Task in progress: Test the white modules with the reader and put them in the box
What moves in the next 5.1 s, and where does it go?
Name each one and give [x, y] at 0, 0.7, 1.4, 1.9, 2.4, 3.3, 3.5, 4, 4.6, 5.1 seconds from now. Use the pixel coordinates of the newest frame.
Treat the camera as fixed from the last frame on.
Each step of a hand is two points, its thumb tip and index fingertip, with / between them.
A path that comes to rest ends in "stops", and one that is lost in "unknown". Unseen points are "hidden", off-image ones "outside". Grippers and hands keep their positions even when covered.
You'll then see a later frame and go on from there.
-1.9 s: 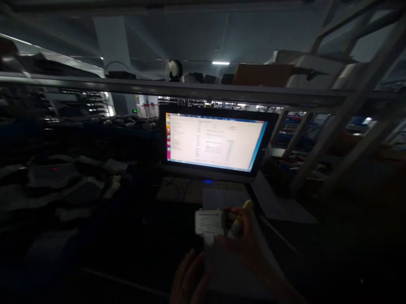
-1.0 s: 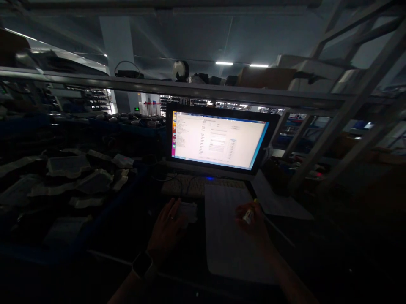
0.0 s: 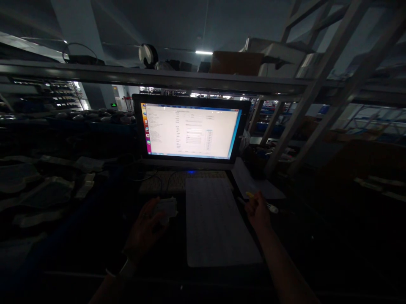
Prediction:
left hand: [164, 221]/[165, 213] [164, 221]/[165, 213] [163, 221]/[166, 213] [164, 221]/[166, 213] [164, 222]/[165, 213] [164, 222]/[166, 213] [163, 222]/[165, 214] [164, 222]/[166, 213] [164, 223]/[166, 211] [131, 209]/[120, 213]
right hand: [257, 190]/[256, 201] [265, 191]/[260, 201] stops

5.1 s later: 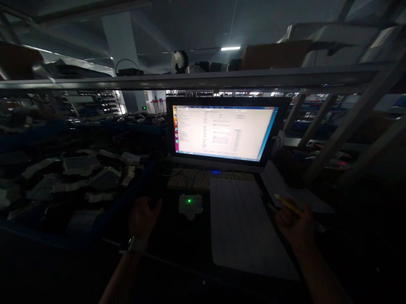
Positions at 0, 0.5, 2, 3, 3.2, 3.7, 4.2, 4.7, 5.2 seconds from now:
yellow and white marker: [298, 211] [298, 212] [358, 244] [353, 244] [353, 244] [353, 243] [354, 243] [361, 245] [362, 247]
blue cable: hidden [160, 175] [184, 168] [185, 170] [184, 170] [185, 170] [185, 169] [156, 169] [158, 170]
left hand: [162, 200]/[153, 202] [170, 202]/[165, 199] [182, 204]/[178, 198] [183, 203]/[180, 197] [183, 203]/[180, 197] [182, 203]/[180, 197] [183, 203]/[180, 197] [172, 197]/[165, 194] [172, 197]/[165, 194]
right hand: [303, 200]/[288, 202] [303, 201]/[287, 202] [333, 238]/[338, 229] [329, 238]/[334, 226] [330, 238]/[334, 226] [329, 238]/[334, 227] [330, 237]/[335, 226] [334, 237]/[340, 228] [334, 238]/[340, 229]

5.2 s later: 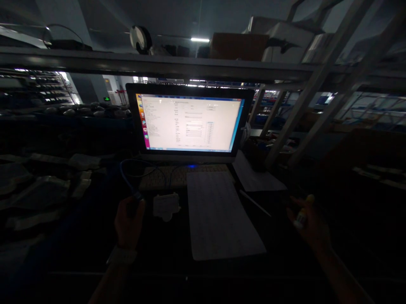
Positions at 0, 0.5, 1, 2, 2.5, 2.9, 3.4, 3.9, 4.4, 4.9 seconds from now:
yellow and white marker: [304, 212] [303, 212] [304, 212] [303, 212] [302, 214] [232, 211] [228, 216] [231, 239] [238, 281] [226, 182]
printed paper sheet: [219, 214] [219, 214] [219, 214] [219, 214] [219, 214] [219, 214] [218, 215] [221, 229] [225, 249] [227, 248]
right hand: [287, 209]/[290, 201] [287, 209]/[291, 201] [287, 209]/[291, 201] [287, 209]/[290, 201] [282, 209]/[287, 201] [225, 219]/[223, 201] [221, 227]/[216, 205] unknown

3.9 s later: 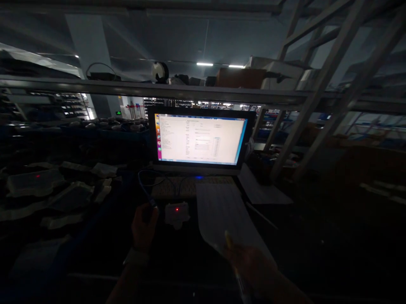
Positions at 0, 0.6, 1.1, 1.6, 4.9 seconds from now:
yellow and white marker: [240, 251] [249, 294] [233, 193] [235, 201] outside
printed paper sheet: [229, 241] [235, 262] [228, 244] stops

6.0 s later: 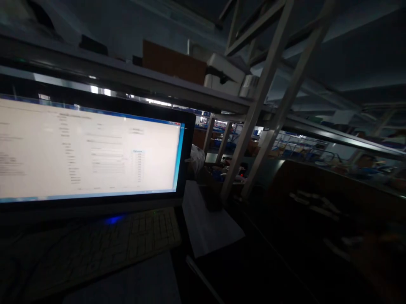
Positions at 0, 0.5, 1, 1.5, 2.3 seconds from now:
yellow and white marker: hidden [288, 229] outside outside [182, 289]
white module: hidden [250, 262] outside hidden outside

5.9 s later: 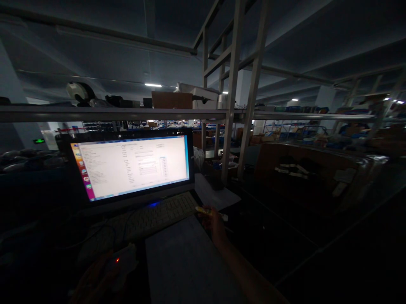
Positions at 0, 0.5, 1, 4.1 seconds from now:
white module: hidden hidden [123, 265] [115, 270]

